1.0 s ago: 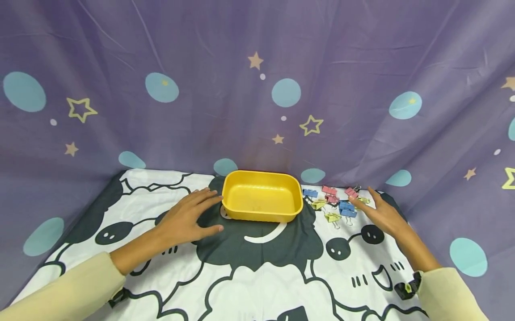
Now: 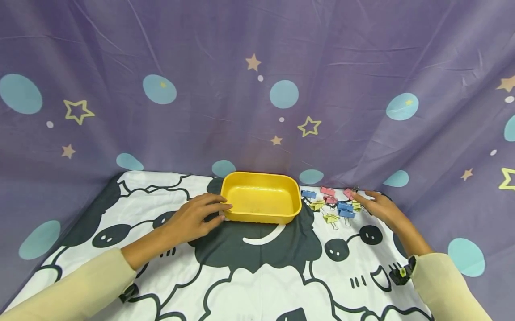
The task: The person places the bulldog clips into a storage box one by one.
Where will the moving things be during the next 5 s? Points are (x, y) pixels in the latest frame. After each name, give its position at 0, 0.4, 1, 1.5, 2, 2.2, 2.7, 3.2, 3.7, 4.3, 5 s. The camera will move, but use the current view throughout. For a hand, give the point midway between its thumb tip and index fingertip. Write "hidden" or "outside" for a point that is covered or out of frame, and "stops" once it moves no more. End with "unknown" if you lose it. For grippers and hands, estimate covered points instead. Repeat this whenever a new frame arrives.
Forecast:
right hand: (356, 192) (356, 196) (357, 201) (356, 202) (357, 203) (358, 203) (359, 203) (360, 203) (361, 201) (363, 198) (360, 194)

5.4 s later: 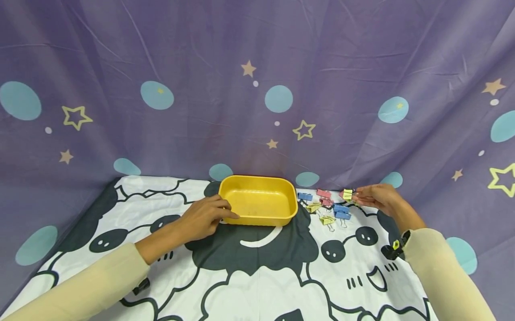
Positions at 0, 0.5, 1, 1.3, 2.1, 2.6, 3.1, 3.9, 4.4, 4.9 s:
yellow bulldog clip: (348, 194) (340, 192) (332, 188) (328, 187) (319, 185) (312, 178) (300, 177) (286, 181) (279, 183) (273, 187)
right hand: (351, 192) (342, 190) (335, 186) (332, 184) (323, 182) (315, 175) (302, 173) (288, 176) (282, 177) (274, 181)

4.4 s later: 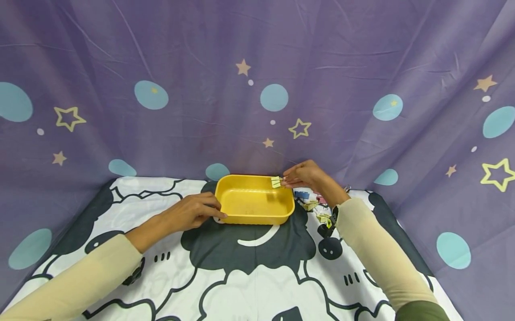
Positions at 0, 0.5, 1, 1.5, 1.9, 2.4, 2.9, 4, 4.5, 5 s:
yellow bulldog clip: (276, 182) (270, 186) (262, 189) (255, 193) (250, 196) (246, 201) (234, 204) stops
right hand: (278, 176) (271, 179) (263, 182) (255, 186) (252, 189) (245, 194) (236, 196) (266, 181) (281, 176) (297, 178)

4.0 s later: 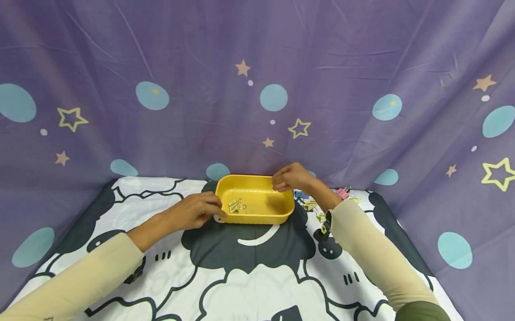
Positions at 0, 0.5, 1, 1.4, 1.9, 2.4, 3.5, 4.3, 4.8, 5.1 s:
right hand: (266, 181) (281, 176) (297, 178) (310, 179) (327, 182) (336, 190) (350, 200) (352, 198) unknown

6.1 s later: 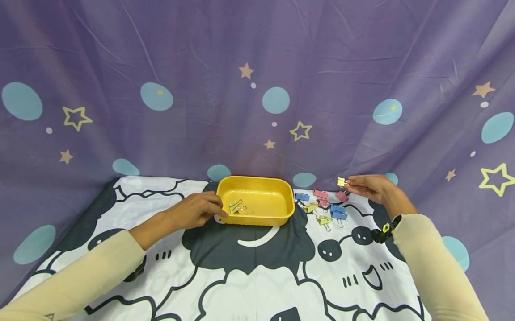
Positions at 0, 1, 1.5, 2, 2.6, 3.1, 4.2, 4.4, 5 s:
small yellow bulldog clip: (341, 182) (308, 179) (293, 177) (273, 178) (257, 186) (246, 188) (233, 197) stops
right hand: (343, 181) (309, 176) (294, 172) (273, 172) (256, 181) (246, 183) (272, 177) (280, 175) (301, 176)

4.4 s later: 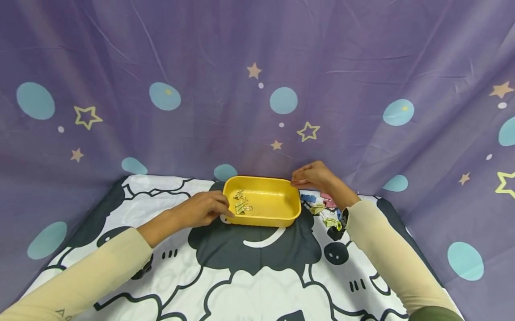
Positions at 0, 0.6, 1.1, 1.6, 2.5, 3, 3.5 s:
right hand: (287, 176) (308, 177) (318, 178) (329, 180) (351, 186) (354, 191) (353, 192)

